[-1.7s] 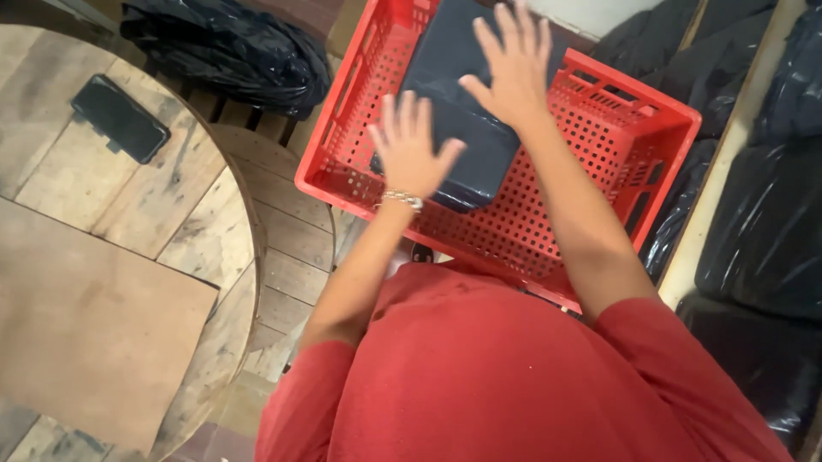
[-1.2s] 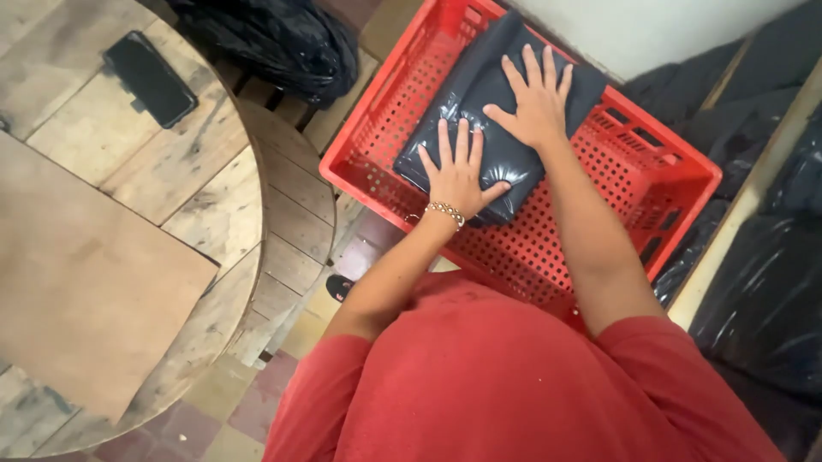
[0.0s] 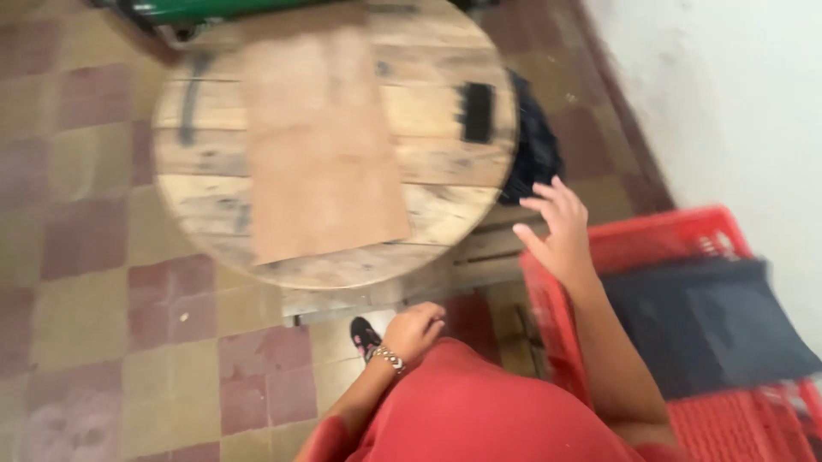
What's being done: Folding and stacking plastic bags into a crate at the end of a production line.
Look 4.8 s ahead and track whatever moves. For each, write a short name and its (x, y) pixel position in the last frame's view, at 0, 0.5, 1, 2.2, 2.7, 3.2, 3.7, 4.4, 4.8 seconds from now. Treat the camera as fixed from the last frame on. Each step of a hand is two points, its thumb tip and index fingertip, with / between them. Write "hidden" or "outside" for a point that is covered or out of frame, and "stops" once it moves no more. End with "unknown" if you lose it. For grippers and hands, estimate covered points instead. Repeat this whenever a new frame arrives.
left hand: (439, 322)/(442, 314) (310, 287)/(312, 281) (274, 255)/(277, 248) (307, 218)/(296, 226) stops
right hand: (515, 227)/(523, 203) (373, 207)/(381, 189) (367, 220)/(375, 191) (377, 213)/(382, 185) stops

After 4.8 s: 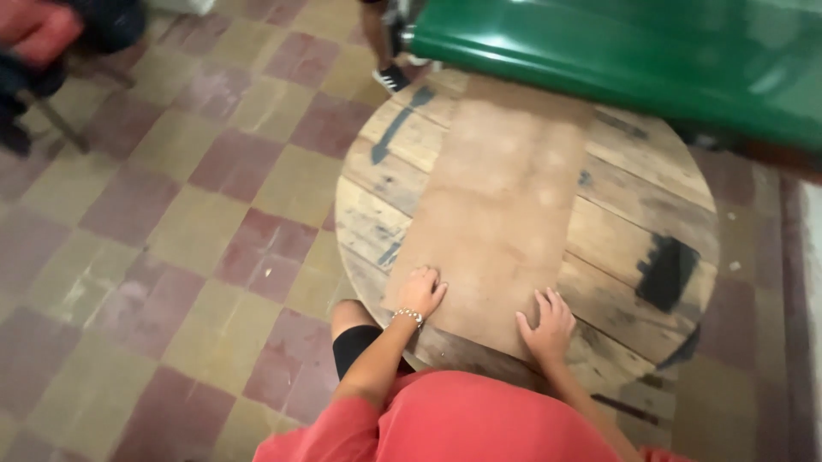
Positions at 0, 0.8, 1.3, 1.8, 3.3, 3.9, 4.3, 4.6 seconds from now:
left hand: (448, 286)/(436, 286) (449, 282)/(436, 282) (449, 283)/(437, 284) (450, 283)/(438, 284) (452, 283)/(439, 284) (451, 282)/(439, 283) (456, 284)/(446, 286) (472, 291)/(461, 293)
right hand: (518, 313)/(537, 292) (518, 312)/(537, 289) (520, 312)/(538, 290) (521, 313)/(539, 290) (523, 314)/(542, 290) (526, 313)/(546, 290) (542, 305)/(557, 287) (656, 266)/(699, 272)

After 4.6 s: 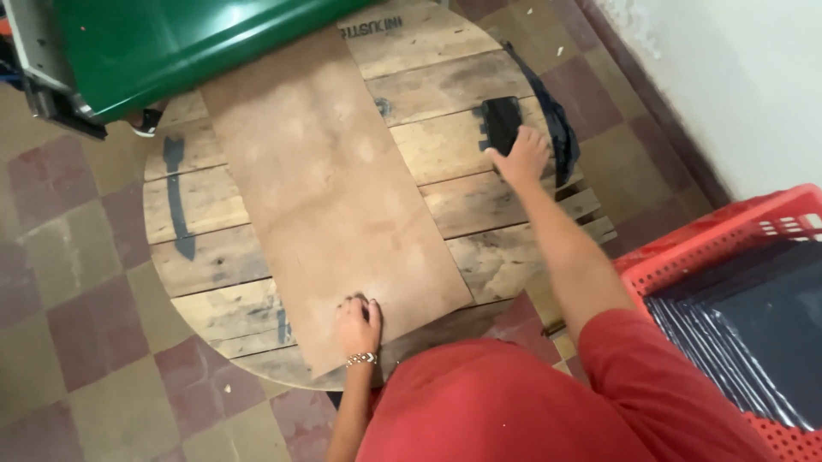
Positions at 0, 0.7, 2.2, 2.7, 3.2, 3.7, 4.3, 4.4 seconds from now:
right hand: (489, 149)/(521, 127) (492, 137)/(530, 109) (409, 222)/(412, 185) (425, 270)/(422, 238) stops

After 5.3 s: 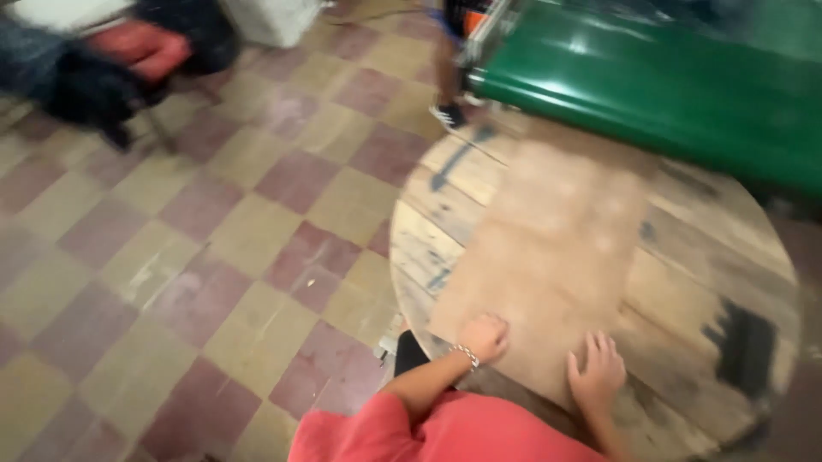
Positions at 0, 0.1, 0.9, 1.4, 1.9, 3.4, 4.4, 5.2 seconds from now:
dark gray plastic bag: (668, 10) (668, 10) (668, 10) (668, 10) (668, 10) (556, 235) (558, 244) (558, 243)
left hand: (505, 336)/(499, 333) (506, 341)/(498, 338) (527, 329)/(517, 327) (565, 170)/(562, 184) (571, 125)/(577, 143) (533, 148)/(534, 124) (405, 287)/(398, 290) (536, 287)/(536, 261)
right hand: (570, 350)/(589, 330) (571, 351)/(589, 330) (597, 320)/(626, 306) (596, 313)/(623, 295) (598, 308)/(621, 292) (699, 319)/(704, 321) (654, 388)/(669, 383) (550, 304)/(559, 279)

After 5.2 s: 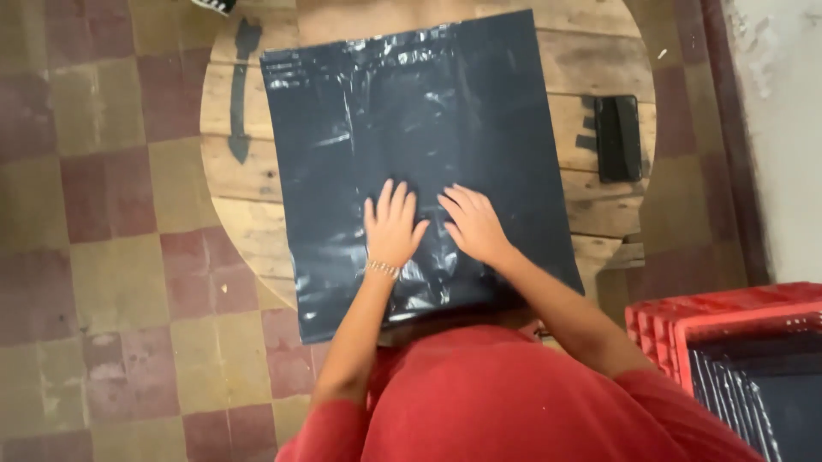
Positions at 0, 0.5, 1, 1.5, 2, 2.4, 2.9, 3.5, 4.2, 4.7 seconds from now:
dark gray plastic bag: (417, 173) (422, 177) (426, 179) (420, 212) (424, 221) (427, 221) (417, 229) (426, 237) stops
left hand: (425, 221)/(409, 195) (405, 154)/(394, 141) (316, 102)/(362, 119) (274, 142)/(302, 151) (359, 161)/(341, 132) (296, 151)/(289, 150) (284, 253)/(282, 249) (336, 318)/(328, 307) (424, 233)/(394, 195) (317, 209)/(312, 211)
right hand: (447, 224)/(442, 196) (453, 82)/(448, 32) (473, 54)/(468, 50) (500, 177)/(504, 177) (470, 152)/(472, 116) (529, 99)/(536, 100) (566, 192)/(573, 195) (542, 252)/(556, 240) (458, 220)/(467, 178) (525, 168)/(530, 151)

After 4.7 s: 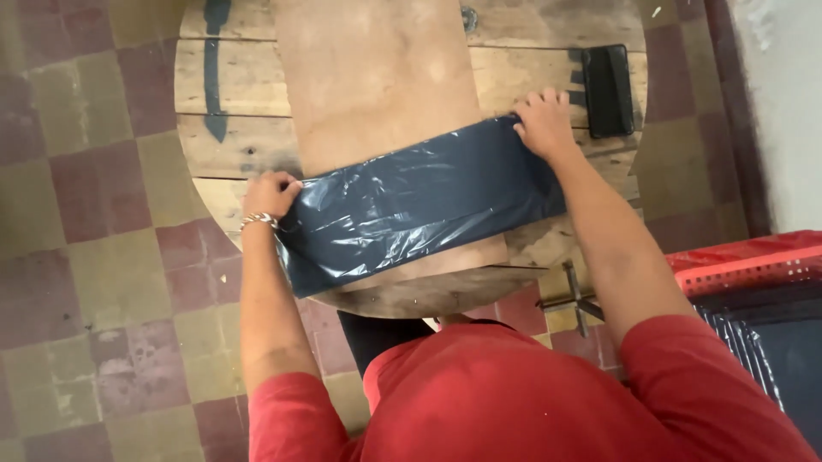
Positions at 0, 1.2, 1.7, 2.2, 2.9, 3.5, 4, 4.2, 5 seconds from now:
dark gray plastic bag: (417, 203) (423, 194) (422, 191) (440, 206) (484, 194) (493, 201) (597, 350) (684, 385) outside
left hand: (300, 183)/(294, 186) (366, 285)/(363, 272) (351, 276)/(350, 262) (406, 293)/(396, 290) (419, 201)/(409, 209) (458, 181)/(446, 172) (532, 354)/(530, 342) (608, 366)/(607, 339) outside
right hand: (512, 127)/(516, 107) (402, 288)/(391, 239) (398, 282)/(391, 238) (413, 292)/(404, 262) (498, 256)/(496, 247) (498, 268)/(506, 258) (629, 344)/(650, 325) (768, 418)/(767, 409) outside

